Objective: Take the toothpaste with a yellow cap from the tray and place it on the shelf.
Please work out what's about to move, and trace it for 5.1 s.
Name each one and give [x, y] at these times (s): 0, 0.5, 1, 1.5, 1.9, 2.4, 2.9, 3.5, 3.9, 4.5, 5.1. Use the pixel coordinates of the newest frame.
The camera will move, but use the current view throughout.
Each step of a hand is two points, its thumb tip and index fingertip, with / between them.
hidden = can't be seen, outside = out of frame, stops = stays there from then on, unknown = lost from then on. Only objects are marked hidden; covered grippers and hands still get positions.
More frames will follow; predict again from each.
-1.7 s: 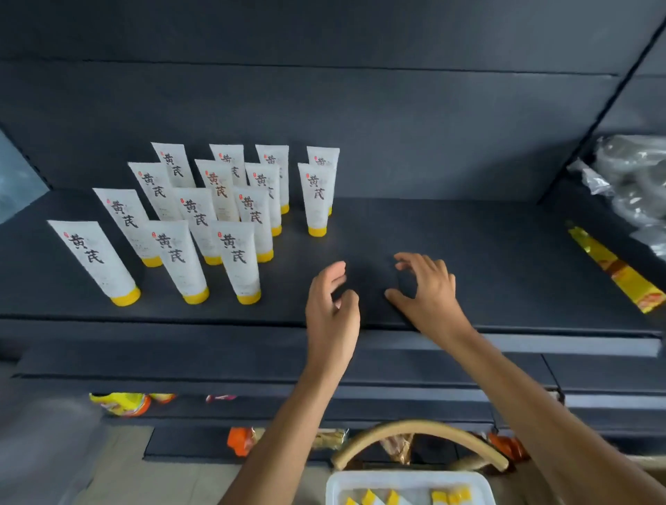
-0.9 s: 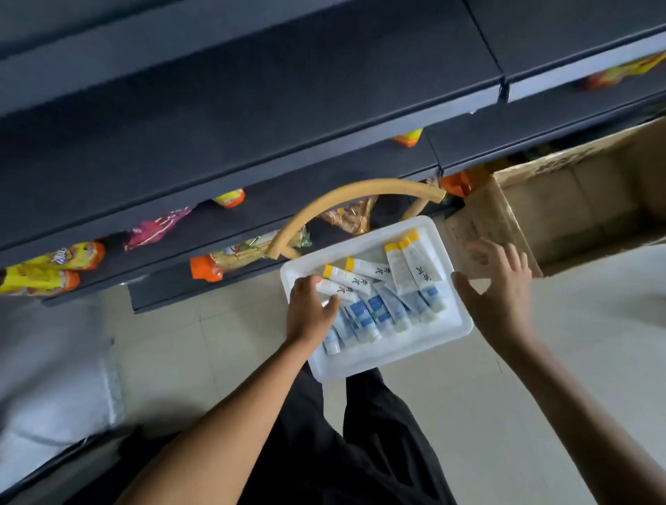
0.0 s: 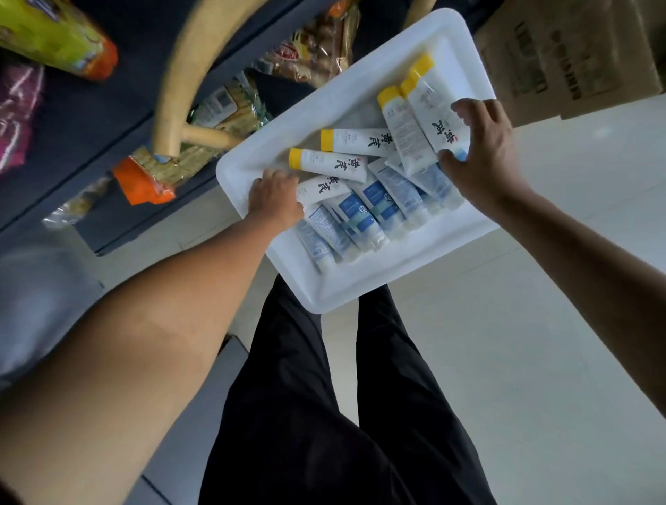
white toothpaste tube with yellow cap: [315, 190] [315, 191] [309, 185] [259, 146] hidden hidden hidden hidden hidden hidden hidden
white toothpaste tube with yellow cap: [439, 106] [419, 79] [417, 119] [440, 85] hidden hidden hidden hidden hidden hidden hidden
left hand: [296, 203]/[289, 184] [299, 212]/[284, 211] [302, 220]/[288, 215] [280, 212]/[255, 195] outside unknown
right hand: [447, 152]/[456, 112] [417, 119]/[444, 74] [407, 112]/[422, 68] [465, 64]/[478, 86] [625, 64]/[476, 55] unknown

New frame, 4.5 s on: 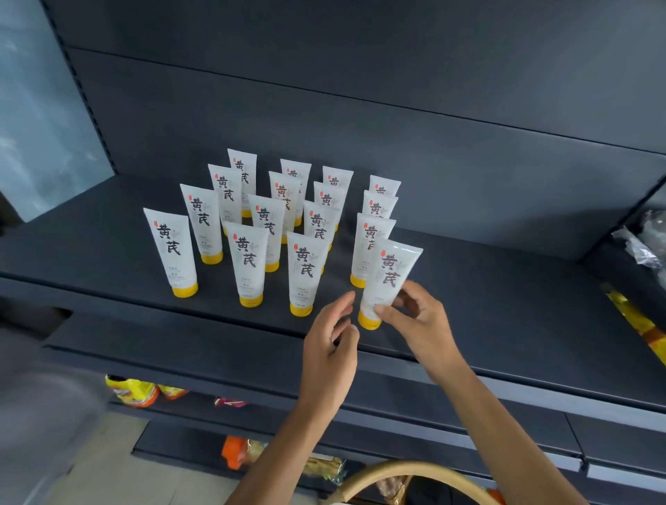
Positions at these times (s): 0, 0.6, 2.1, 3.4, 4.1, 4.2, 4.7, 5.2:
white toothpaste tube with yellow cap: [387, 282] [361, 282] [356, 286] stops
left hand: [349, 327]/[356, 294] [347, 330]/[348, 296] outside/[384, 500] outside outside outside outside outside/[455, 490]
right hand: [375, 308]/[377, 283] [353, 309]/[357, 288] outside outside outside outside outside outside

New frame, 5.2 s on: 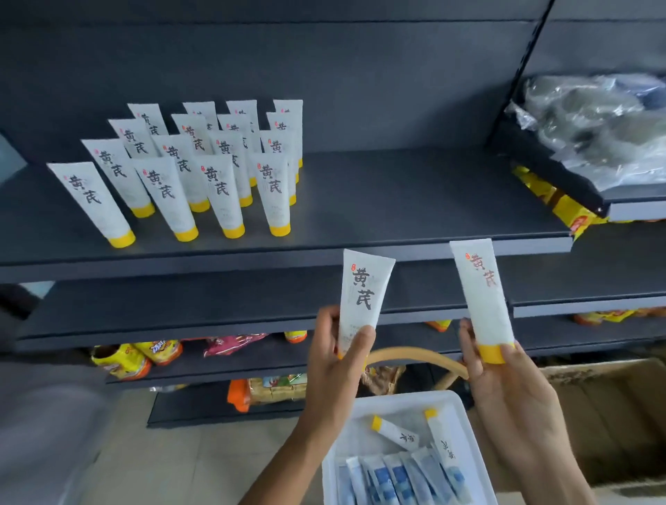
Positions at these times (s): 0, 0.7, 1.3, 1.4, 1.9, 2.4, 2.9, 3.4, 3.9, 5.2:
white toothpaste tube with yellow cap: [362, 300] [369, 181] [333, 127] [329, 125] [333, 124] [334, 108] stops
white toothpaste tube with yellow cap: [484, 299] [473, 182] [418, 149] [417, 154] [413, 156] [400, 158] [339, 144] [328, 140] [330, 142] hidden
left hand: [372, 328]/[361, 310] [368, 204]/[358, 200] [332, 153]/[328, 148] [330, 150]/[325, 143] [334, 151]/[327, 141] [344, 165]/[329, 155] [336, 176]/[331, 163] [337, 179]/[325, 165] [338, 179]/[330, 167] [399, 420]/[393, 413]
right hand: [500, 337]/[485, 319] [434, 229]/[442, 207] [396, 191]/[408, 174] [395, 195]/[407, 179] [393, 200]/[405, 182] [381, 201]/[391, 183] [336, 176]/[340, 166] [326, 176]/[330, 168] [328, 179]/[342, 163] [459, 437]/[453, 421]

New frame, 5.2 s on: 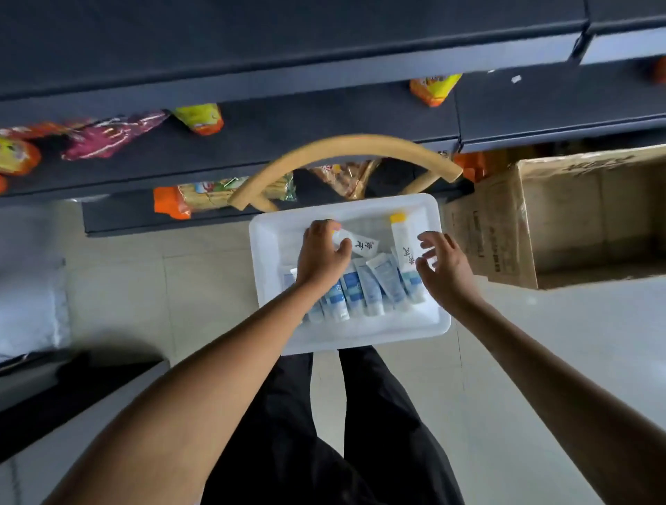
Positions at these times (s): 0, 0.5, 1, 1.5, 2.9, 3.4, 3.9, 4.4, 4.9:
white toothpaste tube with yellow cap: [356, 243] [357, 243] [342, 247] [325, 243] hidden hidden hidden hidden hidden
white toothpaste tube with yellow cap: [405, 243] [402, 242] [395, 247] [378, 243] hidden hidden hidden hidden hidden
left hand: [345, 242]/[339, 232] [344, 252]/[344, 233] [333, 265]/[325, 254] [330, 270]/[314, 257] unknown
right hand: [420, 260]/[418, 240] [415, 245]/[398, 226] [400, 244]/[380, 230] [387, 249]/[395, 224] unknown

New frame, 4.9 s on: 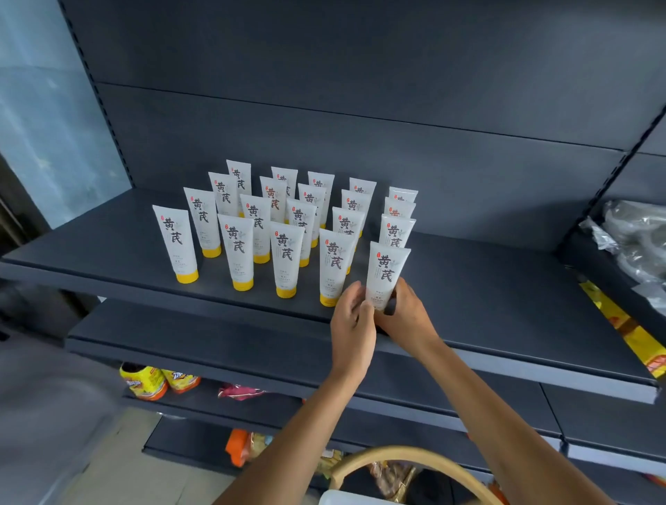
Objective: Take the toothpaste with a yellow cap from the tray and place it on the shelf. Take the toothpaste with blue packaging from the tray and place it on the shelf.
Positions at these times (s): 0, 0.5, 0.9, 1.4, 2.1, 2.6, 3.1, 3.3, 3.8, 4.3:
white toothpaste tube with yellow cap: [383, 277] [382, 276] [383, 274] [367, 283] stops
left hand: [367, 307]/[378, 302] [371, 315]/[370, 290] [373, 317]/[377, 300] [361, 448]/[349, 418] outside outside outside outside outside outside
right hand: [367, 308]/[378, 290] [368, 311]/[378, 297] [374, 313]/[385, 302] [451, 446]/[458, 417] outside outside outside outside outside outside

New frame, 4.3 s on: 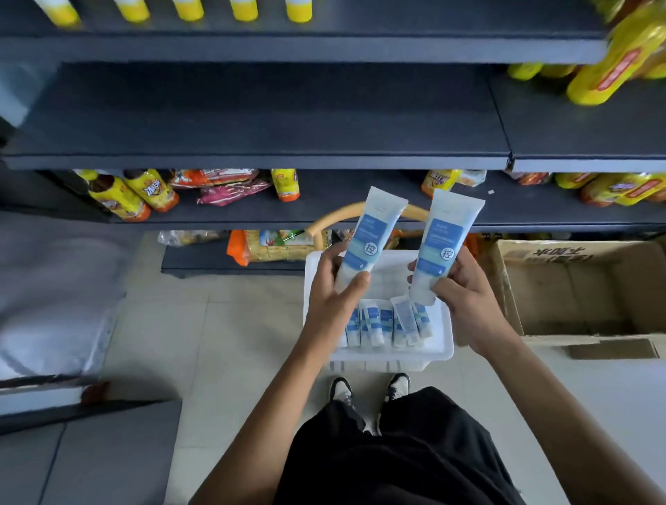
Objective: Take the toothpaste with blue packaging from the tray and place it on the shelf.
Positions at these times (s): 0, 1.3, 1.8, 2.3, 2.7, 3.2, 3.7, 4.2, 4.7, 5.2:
blue and white toothpaste tube: [369, 238] outside outside outside outside outside outside outside outside outside
blue and white toothpaste tube: [442, 245] outside outside outside outside outside outside outside outside outside
left hand: [369, 272]/[358, 249] outside outside outside outside outside outside outside outside outside
right hand: [429, 283]/[426, 247] [512, 7]/outside outside outside outside outside outside outside outside outside

